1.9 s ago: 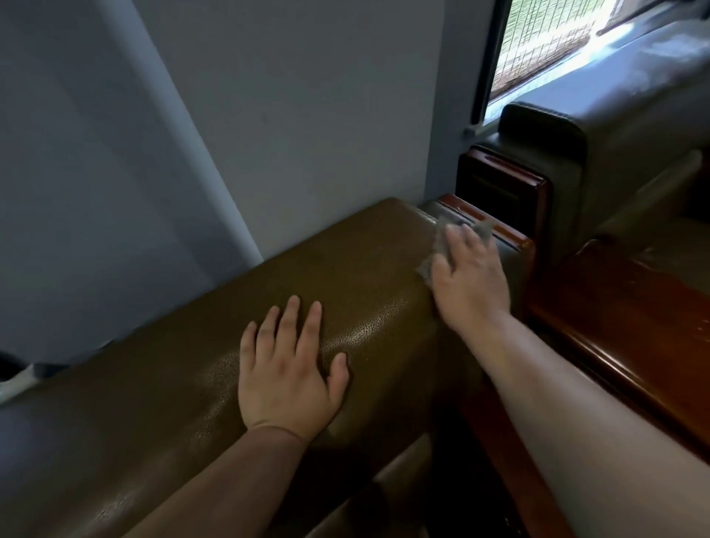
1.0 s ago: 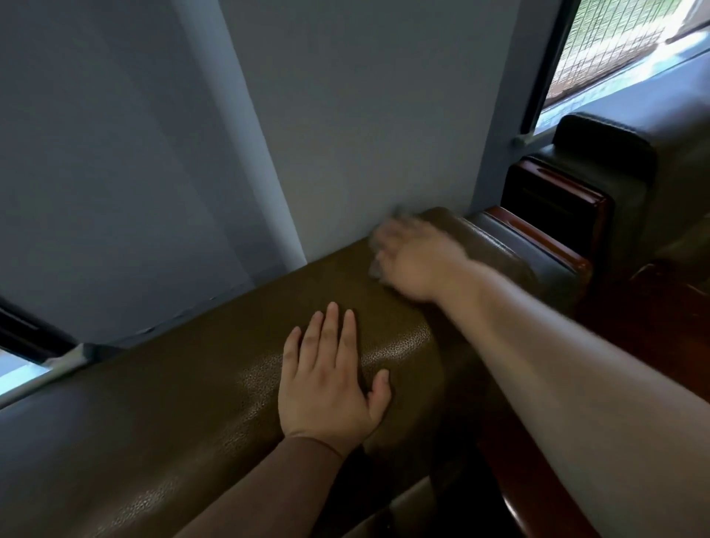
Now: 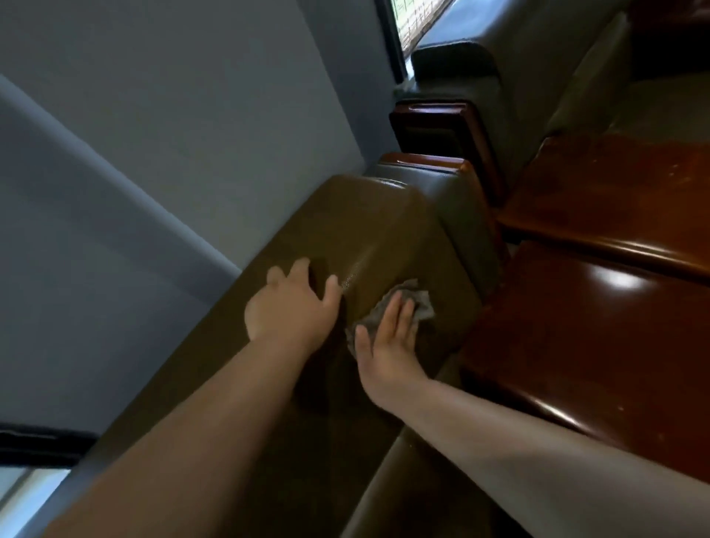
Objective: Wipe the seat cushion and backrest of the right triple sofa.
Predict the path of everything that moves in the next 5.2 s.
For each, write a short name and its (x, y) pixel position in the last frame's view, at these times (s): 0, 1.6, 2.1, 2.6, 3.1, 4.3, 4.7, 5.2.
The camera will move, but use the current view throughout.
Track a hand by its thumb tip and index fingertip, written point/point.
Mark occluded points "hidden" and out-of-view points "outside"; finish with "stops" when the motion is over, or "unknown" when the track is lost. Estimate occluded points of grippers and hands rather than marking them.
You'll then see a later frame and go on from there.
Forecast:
small grey cleaning cloth: (394, 311) hidden (441, 325) (427, 330) (408, 277) (364, 316) (391, 289) (360, 347)
left hand: (334, 272)/(309, 248) (378, 277)/(369, 230) (378, 276)/(368, 231) (378, 276)/(368, 230) (374, 271)/(367, 232) (297, 358)/(298, 315) (299, 359)/(296, 315) (303, 361)/(291, 314)

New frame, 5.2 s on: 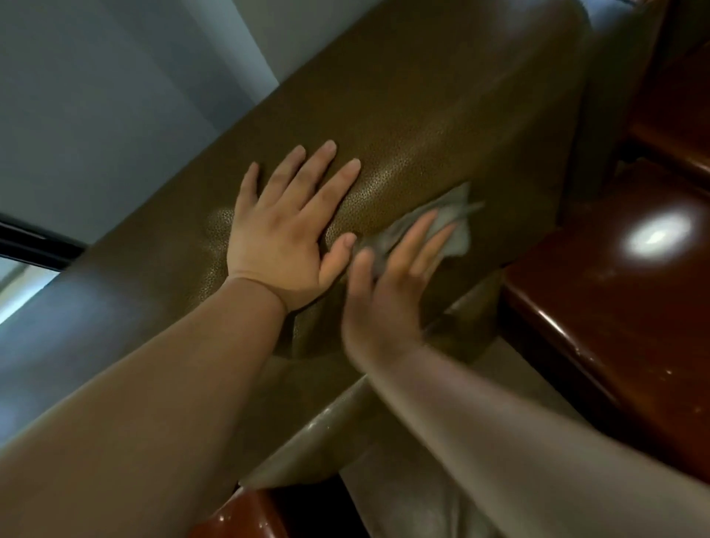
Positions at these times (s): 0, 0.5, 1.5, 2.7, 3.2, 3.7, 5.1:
small grey cleaning cloth: (427, 231) (403, 291) (414, 322) (313, 331) (273, 367) (304, 356) (320, 345)
left hand: (349, 227)/(345, 160) (362, 239)/(349, 161) (369, 260)/(377, 187) (193, 360)/(206, 298) (196, 359)/(200, 295) (214, 366)/(198, 295) (214, 360)/(200, 293)
right hand: (363, 241)/(423, 208) (347, 314)/(390, 282) (362, 331)/(393, 301) (234, 348)/(311, 313) (209, 408)/(238, 356) (243, 383)/(295, 344) (270, 363)/(327, 328)

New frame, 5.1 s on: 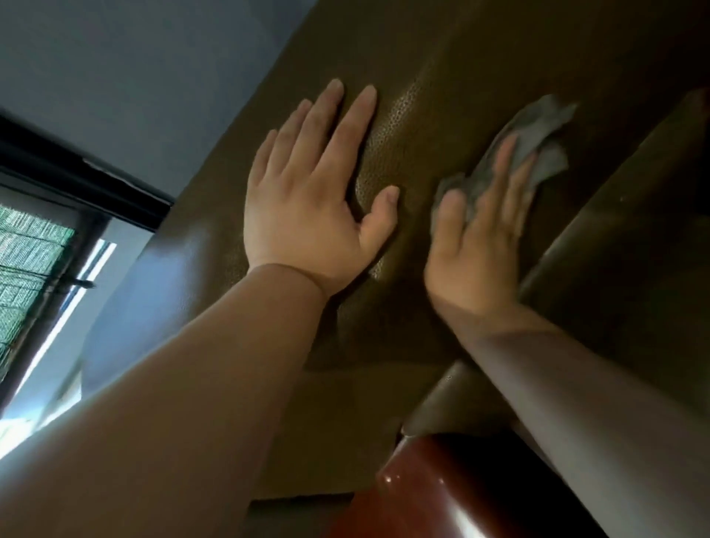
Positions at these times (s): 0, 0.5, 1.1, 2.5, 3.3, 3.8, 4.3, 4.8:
small grey cleaning cloth: (513, 151) (433, 190) (265, 418) (417, 389) (470, 367) (549, 268) (642, 200) (674, 162)
left hand: (388, 180)/(358, 95) (227, 356)/(209, 270) (224, 353)/(201, 274) (330, 400)/(341, 331) (399, 383)/(383, 318) (482, 307)/(512, 242) (469, 299)/(495, 236) (608, 175)/(649, 87)
right hand: (450, 189)/(508, 144) (345, 232)/(421, 179) (210, 482)/(246, 409) (373, 422)/(405, 378) (426, 410)/(457, 361) (507, 307)/(527, 265) (598, 216)/(631, 186) (624, 183)/(647, 152)

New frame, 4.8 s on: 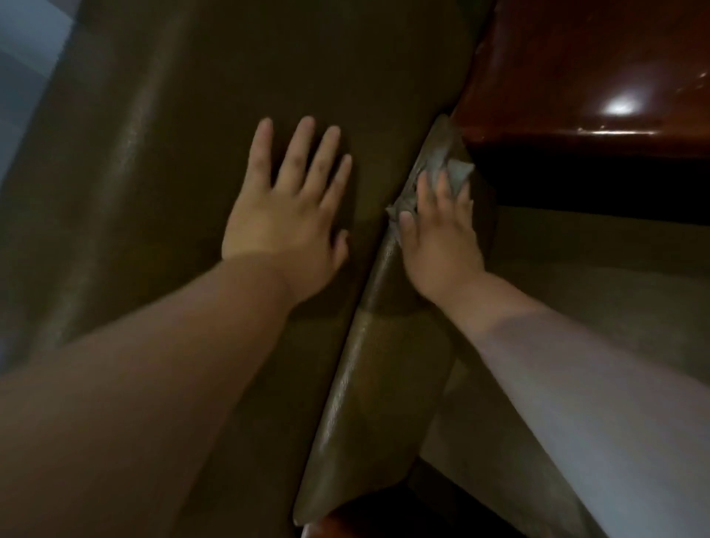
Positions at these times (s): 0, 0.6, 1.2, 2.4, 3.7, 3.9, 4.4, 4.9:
small grey cleaning cloth: (435, 186) (409, 207) (475, 181) (464, 272) (440, 354) (470, 297) (417, 419) (397, 445)
left hand: (362, 223)/(361, 142) (357, 230)/(348, 154) (367, 250)/(364, 184) (377, 245)/(379, 186) (384, 340)/(377, 270) (380, 338)/(372, 271) (382, 375)/(377, 315) (332, 503)/(330, 458)
right hand: (402, 215)/(417, 180) (389, 244)/(398, 201) (453, 186)/(466, 171) (438, 284)/(472, 251) (408, 381)/(443, 336) (448, 307)/(480, 285) (375, 445)/(414, 401) (365, 451)/(412, 423)

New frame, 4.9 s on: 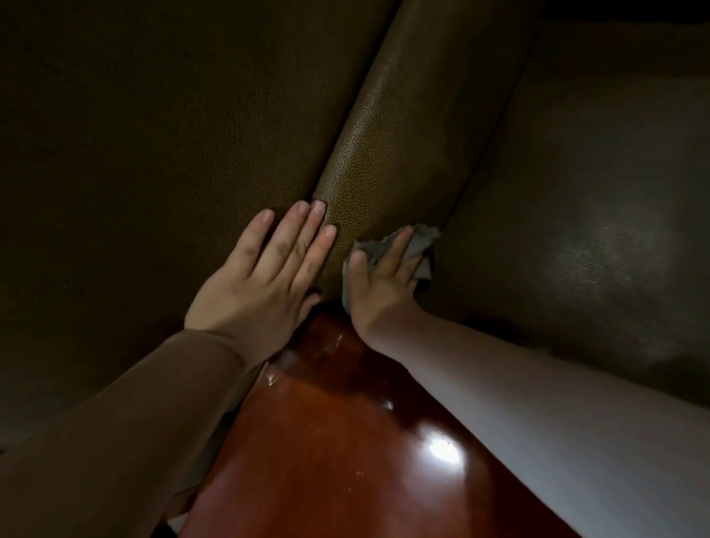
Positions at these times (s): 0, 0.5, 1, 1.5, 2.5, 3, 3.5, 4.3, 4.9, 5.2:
small grey cleaning cloth: (395, 253) (390, 221) (427, 246) outside hidden hidden hidden hidden hidden hidden
left hand: (320, 286)/(328, 220) (324, 288)/(324, 216) (342, 299)/(325, 211) outside/(609, 390) unknown
right hand: (360, 252)/(413, 236) (328, 246)/(386, 197) (420, 253)/(423, 242) outside/(701, 267) unknown

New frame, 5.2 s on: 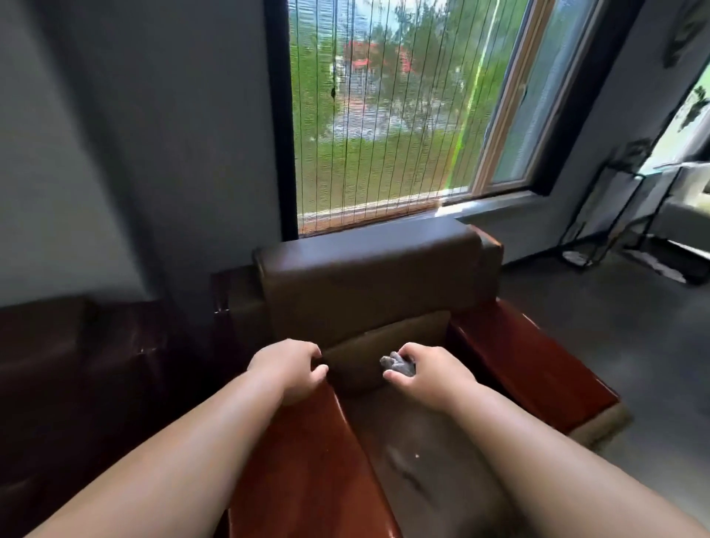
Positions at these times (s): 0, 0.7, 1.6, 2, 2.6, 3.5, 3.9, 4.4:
small grey cleaning cloth: (397, 364) (352, 291) (301, 250) (273, 246) (327, 234) (337, 243) (317, 247) (299, 248)
left hand: (329, 365)/(320, 353) (298, 303)/(284, 302) (285, 263)/(274, 252) (283, 269)/(264, 258) (283, 269)/(271, 255) (283, 266)/(273, 256) (273, 264)/(265, 256) (256, 293)/(245, 280)
right hand: (383, 372)/(398, 362) (346, 295)/(351, 291) (295, 259)/(297, 249) (275, 255)/(267, 250) (321, 236)/(324, 231) (328, 250)/(332, 243) (314, 253)/(318, 244) (290, 258)/(294, 248)

